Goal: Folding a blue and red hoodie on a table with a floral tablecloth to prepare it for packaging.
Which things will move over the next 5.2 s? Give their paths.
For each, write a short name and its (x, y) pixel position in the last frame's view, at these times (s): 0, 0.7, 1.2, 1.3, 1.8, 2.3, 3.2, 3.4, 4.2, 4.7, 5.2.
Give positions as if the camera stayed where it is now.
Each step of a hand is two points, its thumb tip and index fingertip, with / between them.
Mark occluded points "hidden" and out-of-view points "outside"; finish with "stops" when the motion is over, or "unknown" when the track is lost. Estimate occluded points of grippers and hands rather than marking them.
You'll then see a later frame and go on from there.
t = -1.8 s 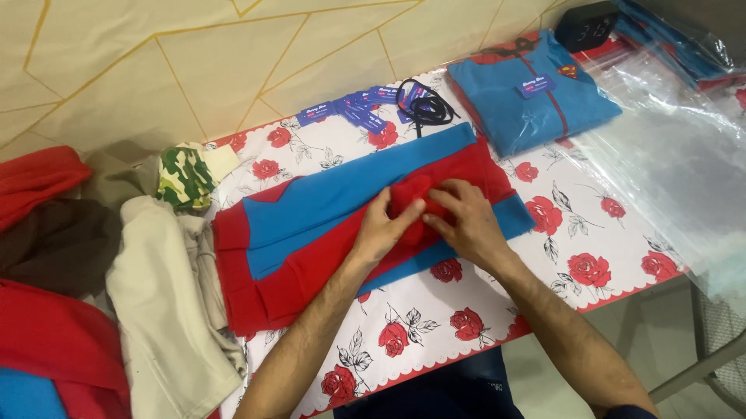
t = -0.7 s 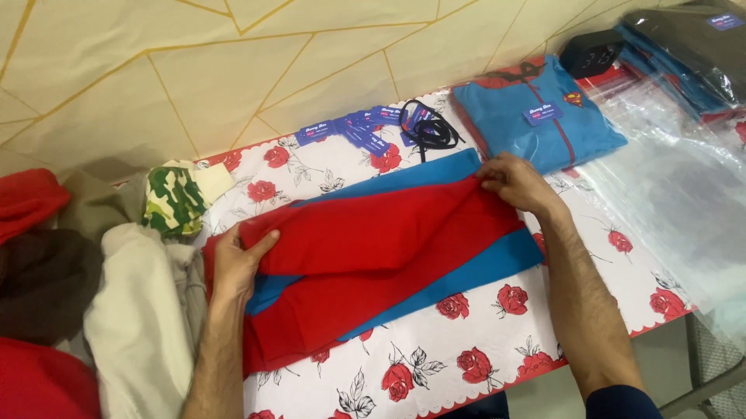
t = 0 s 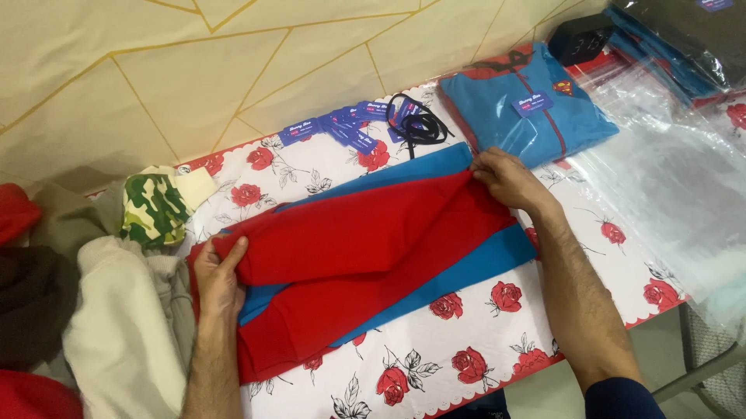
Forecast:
left hand: (248, 236)/(237, 236) (241, 244)/(230, 241) (233, 243)/(227, 240) (232, 242)/(223, 238) (225, 244)/(224, 243) (224, 241)/(221, 245) (316, 262)/(297, 228) (317, 265)/(299, 228) (313, 259)/(298, 227) (311, 263)/(294, 232) (331, 251)/(323, 223)
right hand: (473, 175)/(471, 174) (473, 177)/(472, 173) (473, 175)/(471, 173) (473, 173)/(471, 170) (479, 167)/(478, 166) (480, 164)/(485, 169) (363, 260)/(368, 209) (373, 259)/(378, 205) (364, 255)/(366, 209) (377, 237)/(377, 196) (337, 251)/(337, 221)

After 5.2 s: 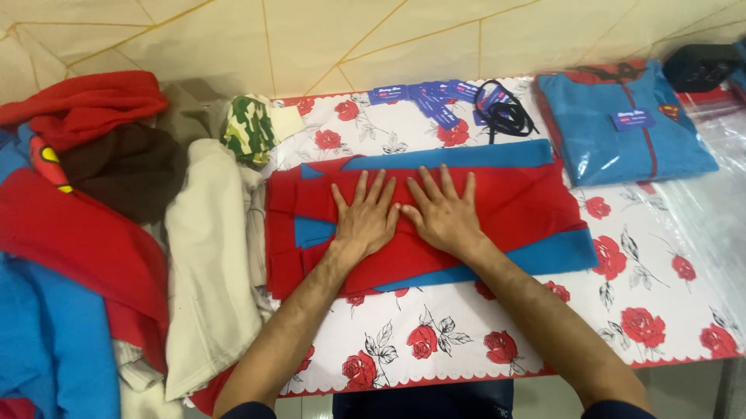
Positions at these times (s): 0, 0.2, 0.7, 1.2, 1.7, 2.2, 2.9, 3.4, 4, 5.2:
blue and red zip hoodie: (422, 221) (429, 219) (431, 218) (434, 218) (437, 219) (433, 217) (430, 221) (429, 218) (432, 218) (417, 222)
left hand: (396, 207)/(394, 181) (398, 212)/(389, 184) (365, 199)/(349, 172) (310, 195)/(292, 171) (296, 216)/(284, 197) (313, 251)/(307, 246) (351, 255)/(347, 224) (342, 246)/(335, 219) (340, 230)/(342, 207) (391, 213)/(377, 179)
right hand: (403, 208)/(408, 183) (414, 213)/(419, 181) (473, 189)/(481, 167) (485, 185)/(505, 158) (369, 247)/(368, 216) (343, 239)/(342, 229) (359, 244)/(359, 212) (419, 234)/(419, 208) (449, 222)/(442, 219) (490, 170)/(494, 159)

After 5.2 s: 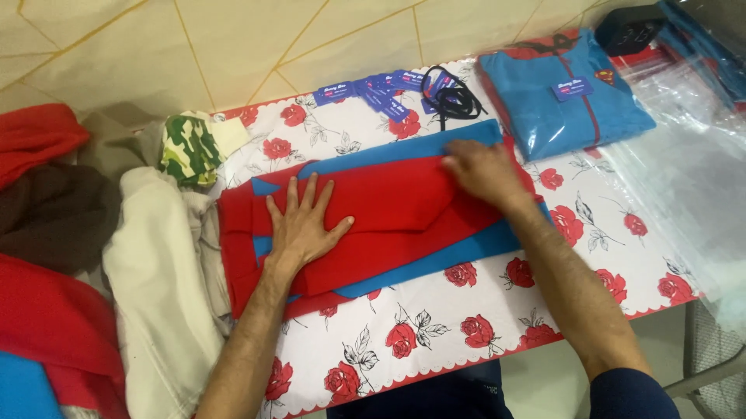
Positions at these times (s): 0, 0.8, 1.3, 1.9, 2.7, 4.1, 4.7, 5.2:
blue and red zip hoodie: (379, 221) (378, 222) (373, 222) (386, 217) (391, 216) (392, 218) (409, 215) (381, 211)
left hand: (349, 218)/(331, 184) (324, 193)/(318, 179) (318, 178)/(311, 180) (301, 181)/(292, 182) (323, 218)/(303, 193) (228, 214)/(223, 190) (258, 215)/(277, 183) (246, 201)/(249, 175)
right hand: (442, 159)/(445, 147) (482, 152)/(481, 145) (451, 158)/(461, 145) (401, 226)/(408, 164) (334, 228)/(331, 195) (285, 241)/(290, 215) (271, 225)/(318, 187) (288, 170)/(305, 160)

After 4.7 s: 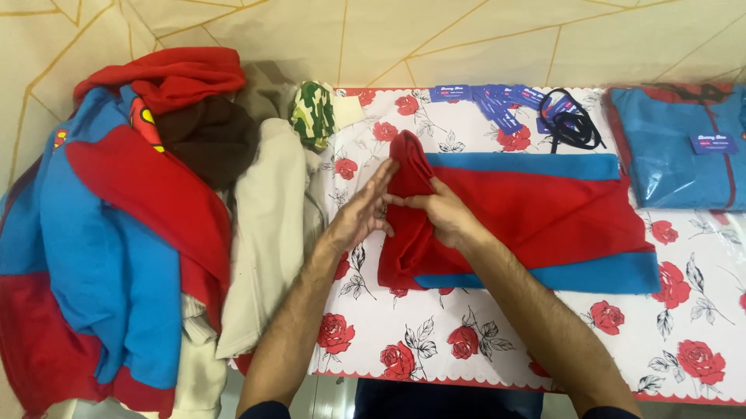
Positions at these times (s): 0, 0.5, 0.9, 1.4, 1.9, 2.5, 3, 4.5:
blue and red zip hoodie: (513, 221) (475, 212) (515, 205) (527, 214) (523, 217) (517, 219) (509, 215) (482, 215)
left hand: (374, 181)/(389, 160) (363, 167)/(366, 146) (497, 215)/(493, 172) (531, 221)/(519, 183) (533, 226)/(525, 189) (542, 251)/(517, 211) (512, 217)/(515, 186) (488, 168)/(482, 142)
right hand: (385, 193)/(426, 173) (401, 151)/(411, 147) (548, 171)/(542, 165) (594, 175)/(565, 184) (597, 191)/(583, 187) (500, 182)/(495, 163) (524, 186)/(518, 168) (498, 154)/(501, 136)

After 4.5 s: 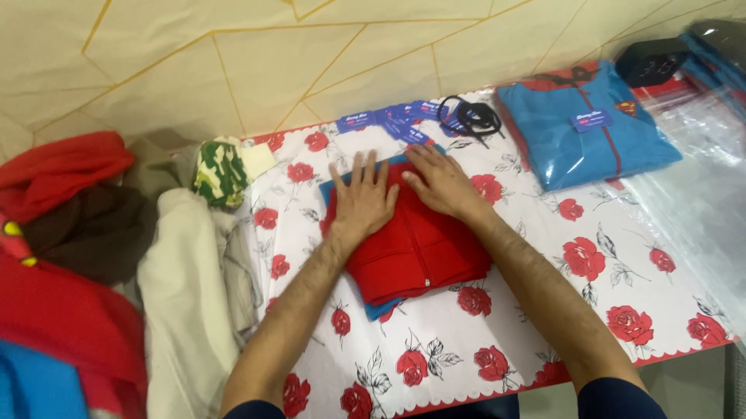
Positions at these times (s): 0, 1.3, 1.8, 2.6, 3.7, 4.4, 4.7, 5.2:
left hand: (398, 188)/(388, 163) (345, 240)/(335, 229) (354, 254)/(349, 250) (357, 258)/(352, 251) (367, 270)/(362, 248) (384, 222)/(375, 203) (386, 233)/(376, 207) (386, 220)/(374, 198)
right hand: (403, 174)/(404, 154) (459, 226)/(472, 214) (452, 235)/(464, 216) (459, 236)/(470, 200) (462, 237)/(471, 206) (391, 225)/(391, 198) (393, 231)/(392, 200) (409, 210)/(413, 186)

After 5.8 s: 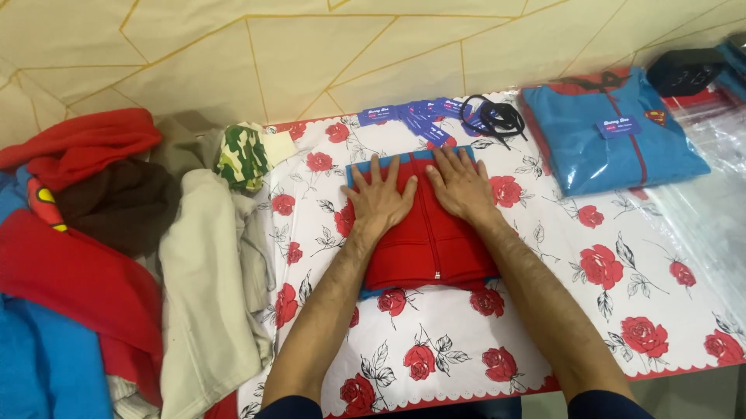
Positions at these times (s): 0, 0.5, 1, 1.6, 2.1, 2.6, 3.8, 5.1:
blue and red zip hoodie: (424, 221) (424, 221) (424, 221) (424, 221) (424, 221) (423, 221) (442, 277) (442, 280)
left hand: (413, 180)/(396, 160) (410, 171)/(411, 151) (405, 164)/(392, 155) (415, 215)/(408, 188) (385, 258)/(386, 226) (369, 289)/(381, 263) (366, 186)/(371, 189) (384, 211)/(376, 196)
right hand: (428, 166)/(435, 154) (415, 162)/(412, 154) (436, 156)/(432, 151) (424, 207)/(420, 184) (458, 239)/(450, 211) (476, 275)/(462, 254) (499, 187)/(491, 182) (481, 203)/(491, 186)

